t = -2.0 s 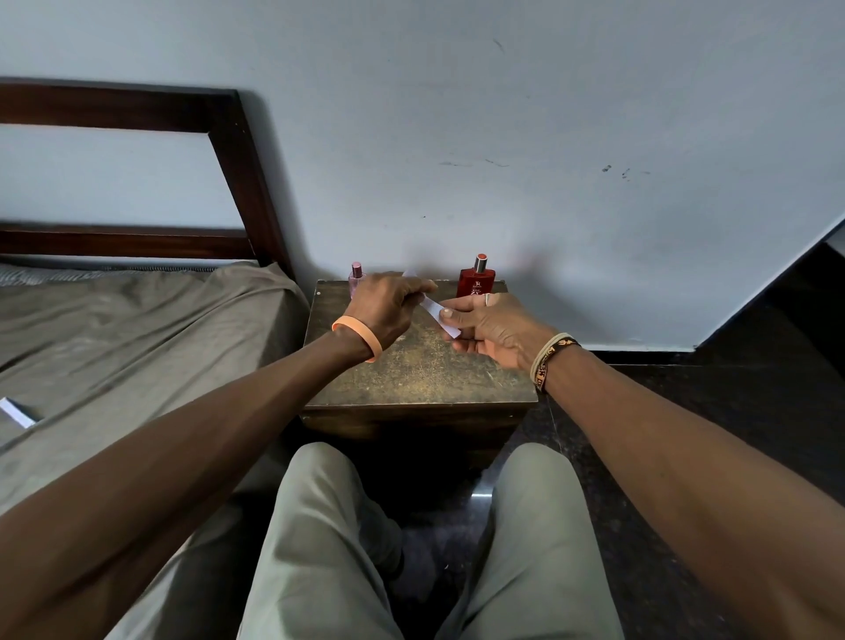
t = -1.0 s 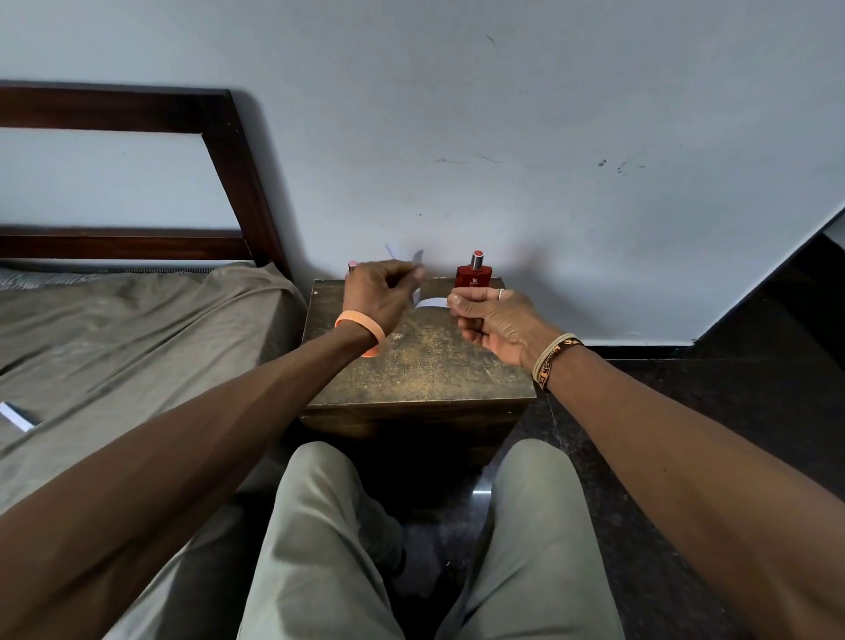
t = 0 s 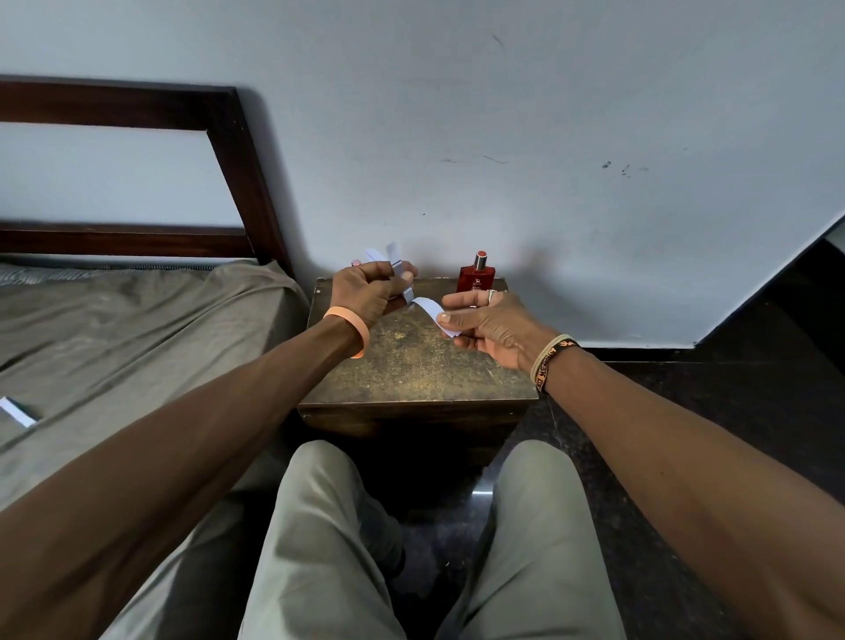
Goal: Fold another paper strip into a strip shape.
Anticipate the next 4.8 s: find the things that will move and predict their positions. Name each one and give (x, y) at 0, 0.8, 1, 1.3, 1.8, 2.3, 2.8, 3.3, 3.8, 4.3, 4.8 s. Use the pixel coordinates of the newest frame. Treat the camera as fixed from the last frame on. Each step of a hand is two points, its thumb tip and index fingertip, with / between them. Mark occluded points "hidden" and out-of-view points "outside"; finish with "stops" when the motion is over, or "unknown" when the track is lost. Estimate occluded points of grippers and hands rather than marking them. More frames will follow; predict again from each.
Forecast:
folded white paper strip bundle: (411, 294) (431, 302) (431, 302) (436, 308) (443, 298) (438, 303) (416, 293) (422, 294) (438, 293) (432, 290) (427, 295)
left hand: (411, 281)/(410, 278) (436, 321)/(433, 290) (436, 318)/(438, 291) (437, 328)/(442, 304) (435, 310)/(432, 292) (434, 308)/(438, 299) (411, 271)/(409, 277) (417, 290)/(409, 274) (443, 305)/(443, 289) (438, 307)/(436, 288) (432, 313)/(435, 294)
right hand: (439, 323)/(444, 307) (443, 319)/(447, 299) (445, 319)/(451, 297) (448, 320)/(458, 297) (455, 308)/(453, 296) (449, 305)/(449, 296) (448, 305)/(445, 298) (445, 300)/(442, 296) (445, 298)/(439, 297) (441, 305)/(440, 297) (437, 304)/(442, 296)

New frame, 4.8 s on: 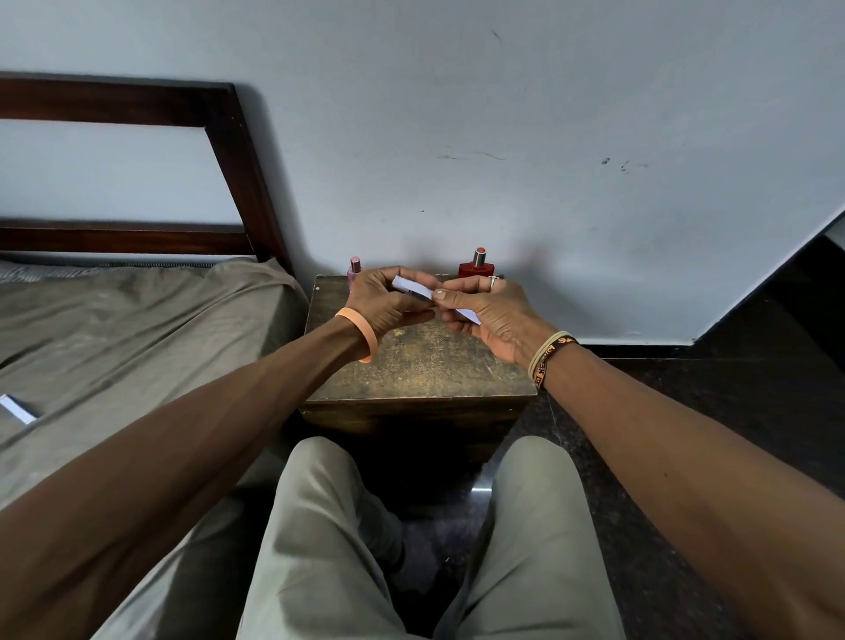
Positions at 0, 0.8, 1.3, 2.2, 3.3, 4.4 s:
folded white paper strip bundle: (425, 290) (424, 288) (418, 286) (429, 294) (412, 304) (394, 290)
left hand: (430, 308)/(433, 289) (399, 288)/(397, 280) (393, 286)/(388, 278) (426, 302)/(394, 251) (437, 314)/(440, 302) (432, 307)/(427, 298)
right hand: (435, 300)/(441, 292) (451, 307)/(451, 292) (452, 313)/(453, 298) (446, 309)/(445, 311) (432, 320)/(439, 323) (430, 305)/(436, 317)

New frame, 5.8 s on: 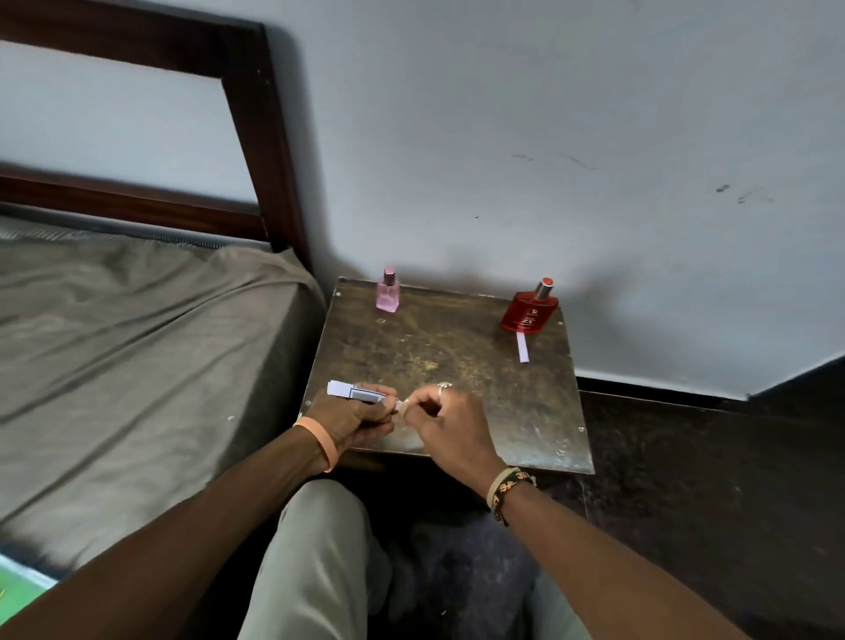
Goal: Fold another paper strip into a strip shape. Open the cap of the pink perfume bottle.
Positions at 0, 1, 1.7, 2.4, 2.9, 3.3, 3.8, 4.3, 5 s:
narrow white paper strip: hidden (390, 400) (415, 405) (477, 408) (460, 411) stops
left hand: (394, 408)/(395, 397) (339, 400)/(364, 383) (401, 364)/(405, 369) (471, 376)/(473, 379) (452, 419)/(456, 408) (453, 418)/(452, 408) (450, 421)/(452, 406) (389, 331)/(388, 319) (379, 303)/(382, 280)
right hand: (406, 407)/(403, 415) (382, 368)/(381, 370) (406, 375)/(403, 378) (479, 414)/(491, 399) (460, 412)/(475, 401) (454, 418)/(464, 409) (465, 426)/(470, 412) (459, 342)/(462, 333) (384, 297)/(397, 278)

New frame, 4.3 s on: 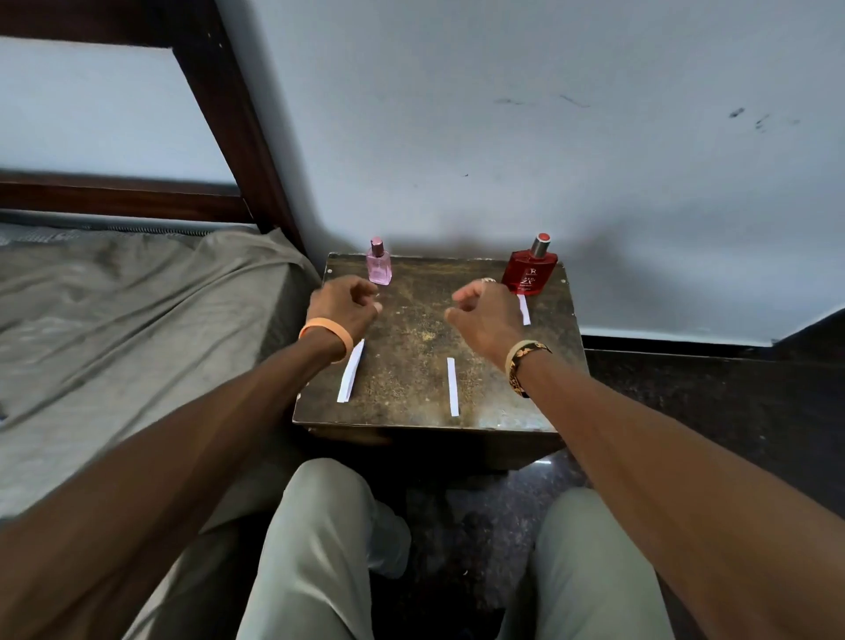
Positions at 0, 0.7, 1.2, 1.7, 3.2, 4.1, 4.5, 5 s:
pink perfume bottle: (379, 268) (378, 268) (414, 279) (544, 320) (540, 381) (545, 385) stops
pink perfume cap: (376, 245) (378, 245) (418, 261) (559, 298) (550, 371) stops
left hand: (376, 306)/(375, 294) (369, 278)/(371, 254) (397, 291)/(410, 269) (531, 329)/(546, 301) (549, 380)/(555, 354) (548, 376)/(561, 362) (553, 383)/(559, 356) (539, 375)/(557, 365)
right hand: (450, 311)/(452, 301) (373, 271)/(386, 250) (410, 283)/(407, 278) (541, 320)/(539, 310) (534, 385)/(534, 377) (535, 391)/(539, 377) stops

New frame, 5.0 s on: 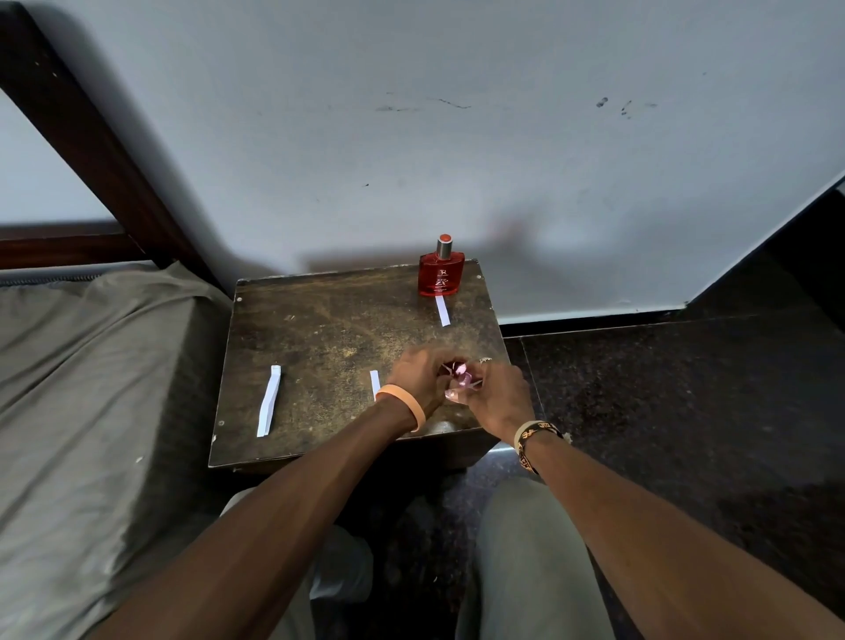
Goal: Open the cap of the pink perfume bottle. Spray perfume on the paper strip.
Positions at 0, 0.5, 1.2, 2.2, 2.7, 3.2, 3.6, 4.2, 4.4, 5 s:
narrow white paper strip: (375, 385) (375, 385) (375, 385) (375, 385) (375, 385) (375, 385) (375, 385) (375, 385) (379, 406) (378, 405)
pink perfume cap: (461, 371) (443, 357) (296, 343) (280, 347) stops
left hand: (451, 375)/(467, 361) (445, 366)/(449, 345) (291, 358)/(294, 339) (263, 356)/(273, 338) (287, 334)/(298, 317) (389, 369)/(396, 355) (384, 390)/(390, 379) (384, 385)/(385, 371) (379, 384)/(380, 379) (384, 385)/(379, 378)
right hand: (450, 392)/(455, 375) (445, 377)/(452, 337) (295, 351)/(290, 342) (307, 349)/(297, 348) (384, 331)/(370, 324) (458, 332)/(450, 315) (410, 377)/(393, 370) (383, 375)/(377, 361) (387, 378)/(381, 361) (394, 376)/(387, 358)

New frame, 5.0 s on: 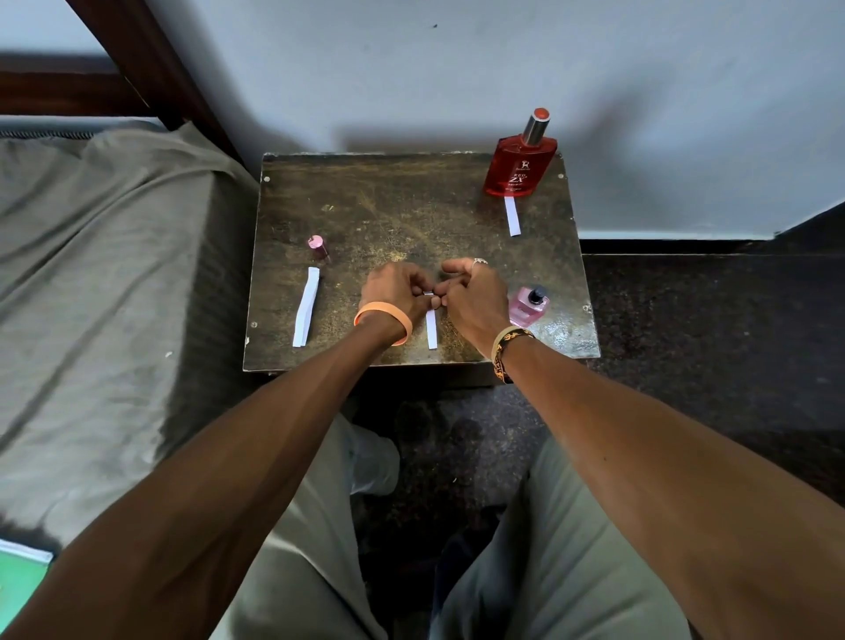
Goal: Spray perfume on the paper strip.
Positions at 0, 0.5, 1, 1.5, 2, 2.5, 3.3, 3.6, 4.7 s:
narrow white paper strip: (432, 323) (433, 319) (437, 290) (479, 316) (494, 325) (507, 328) (674, 193) hidden hidden
pink perfume bottle: (527, 307) (527, 307) (527, 307) (527, 307) (527, 307) (526, 296) outside hidden hidden
left hand: (438, 300)/(433, 292) (430, 291)/(422, 288) (416, 222)/(402, 224) (464, 247)/(466, 259) (489, 287)/(485, 292) (502, 290)/(509, 299) outside unknown
right hand: (452, 291)/(443, 269) (423, 297)/(434, 275) (430, 295)/(444, 257) (470, 317)/(481, 277) (535, 327)/(553, 267) (507, 308)/(515, 300) unknown

